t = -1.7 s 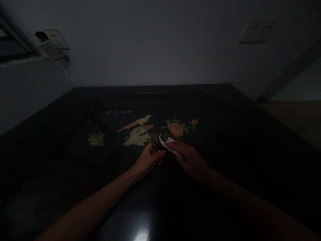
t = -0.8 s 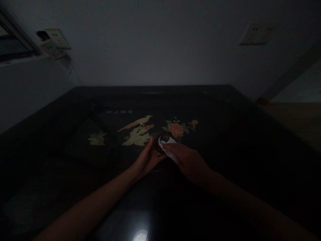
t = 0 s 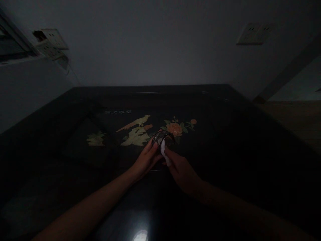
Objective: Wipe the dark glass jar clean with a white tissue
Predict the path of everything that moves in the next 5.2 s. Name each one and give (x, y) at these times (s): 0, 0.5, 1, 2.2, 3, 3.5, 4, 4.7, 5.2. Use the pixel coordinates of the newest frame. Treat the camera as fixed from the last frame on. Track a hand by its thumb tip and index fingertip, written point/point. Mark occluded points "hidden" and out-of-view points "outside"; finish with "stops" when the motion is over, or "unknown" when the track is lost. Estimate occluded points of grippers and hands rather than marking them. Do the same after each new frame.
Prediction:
left hand: (158, 143)/(161, 132) (153, 137)/(164, 138) (156, 139)/(163, 138) (154, 138)/(162, 137) (155, 140)/(160, 134) (154, 139)/(161, 136) (157, 142)/(159, 132) (152, 137)/(161, 135) (158, 142)/(160, 132)
right hand: (166, 159)/(155, 150) (172, 154)/(163, 153) (169, 156)/(158, 152) (170, 155)/(162, 152) (167, 158)/(156, 151) (171, 155)/(159, 151) (165, 159)/(156, 149) (172, 152)/(161, 150) (166, 159)/(157, 150)

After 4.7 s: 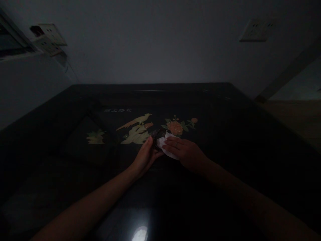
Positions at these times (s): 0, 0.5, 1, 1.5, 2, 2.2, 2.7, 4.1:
dark glass jar: (160, 139) (163, 140) (163, 139) (161, 141) (164, 140) (165, 140) (161, 141) (164, 145)
white tissue: (168, 145) (166, 149) (165, 148) (167, 145) (166, 151) (166, 151) (165, 148) (164, 146)
left hand: (153, 135)/(162, 133) (159, 141)/(161, 131) (157, 137)/(161, 133) (154, 136)/(162, 134) (155, 138)/(163, 135) (156, 138)/(163, 135) (153, 135)/(162, 134) (158, 139)/(167, 139)
right hand: (173, 150)/(162, 148) (167, 157)/(158, 148) (168, 156)/(158, 150) (172, 152)/(162, 149) (168, 157)/(158, 149) (168, 158)/(157, 150) (170, 155)/(158, 150) (166, 157)/(160, 149)

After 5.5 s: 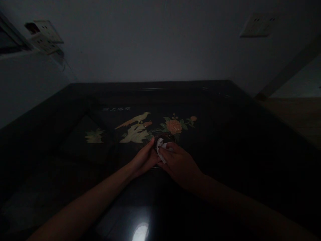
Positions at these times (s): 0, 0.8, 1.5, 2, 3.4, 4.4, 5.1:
dark glass jar: (163, 145) (163, 144) (161, 144) (162, 144) (164, 142) (164, 142) (161, 138)
white tissue: (161, 149) (164, 146) (163, 144) (162, 145) (165, 143) (164, 143) (162, 151)
left hand: (156, 137)/(168, 140) (157, 138)/(166, 137) (154, 135)/(167, 138) (154, 136)/(166, 136) (156, 139)/(161, 135) (156, 138)/(161, 134) (151, 137)/(157, 131)
right hand: (158, 162)/(155, 150) (167, 152)/(163, 141) (161, 156)/(158, 149) (161, 157)/(157, 150) (167, 153)/(163, 142) (163, 153)/(161, 142) (156, 166)/(154, 147)

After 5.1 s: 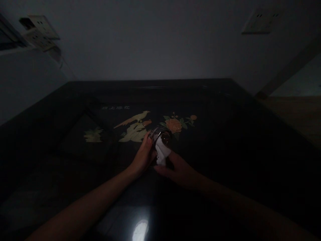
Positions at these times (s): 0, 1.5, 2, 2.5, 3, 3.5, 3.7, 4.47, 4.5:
dark glass jar: (160, 138) (163, 142) (161, 139) (150, 135) (151, 139) (154, 144) (155, 144) (160, 153) (160, 153)
white tissue: (161, 151) (165, 145) (170, 147) (171, 136) (175, 136) (175, 143) (174, 141) (162, 140) (162, 140)
left hand: (151, 136)/(156, 131) (158, 144)/(159, 133) (159, 149)/(157, 128) (148, 134)/(154, 129) (137, 130)/(157, 133) (143, 133)/(158, 137) (143, 136)/(157, 137) (155, 160)/(168, 145) (155, 159)/(169, 145)
right hand: (155, 166)/(153, 147) (155, 162)/(158, 145) (164, 152)/(159, 145) (176, 138)/(175, 133) (179, 136)/(179, 133) (178, 134)/(174, 134) (181, 131)/(177, 132) (172, 145)/(162, 138) (172, 145)/(161, 138)

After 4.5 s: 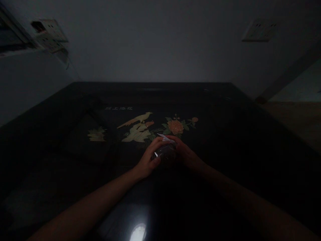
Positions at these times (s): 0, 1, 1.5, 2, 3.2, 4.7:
dark glass jar: (165, 153) (173, 141) (174, 141) hidden (174, 142) (171, 144)
white tissue: (167, 139) (161, 135) (163, 140) (165, 137) stops
left hand: (160, 158)/(172, 145) (164, 143)/(161, 141) (164, 138)/(165, 133) (166, 132)/(170, 129) (166, 132)/(168, 121) (164, 128)/(173, 129)
right hand: (176, 145)/(165, 138) (180, 140)/(172, 134) (179, 140)/(173, 135) unknown

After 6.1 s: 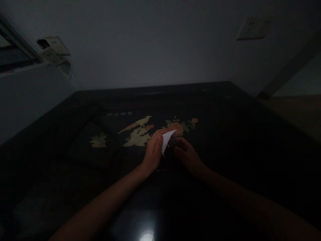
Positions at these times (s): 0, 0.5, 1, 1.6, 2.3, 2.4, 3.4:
white tissue: (167, 139) (176, 142) (167, 138) (178, 143) (169, 139) (167, 139) (170, 140)
left hand: (161, 134)/(171, 132) (173, 147)/(178, 133) (163, 136)/(172, 131) (171, 144)/(179, 134) (166, 134)/(174, 137) (163, 133)/(172, 136) (166, 137)/(174, 129)

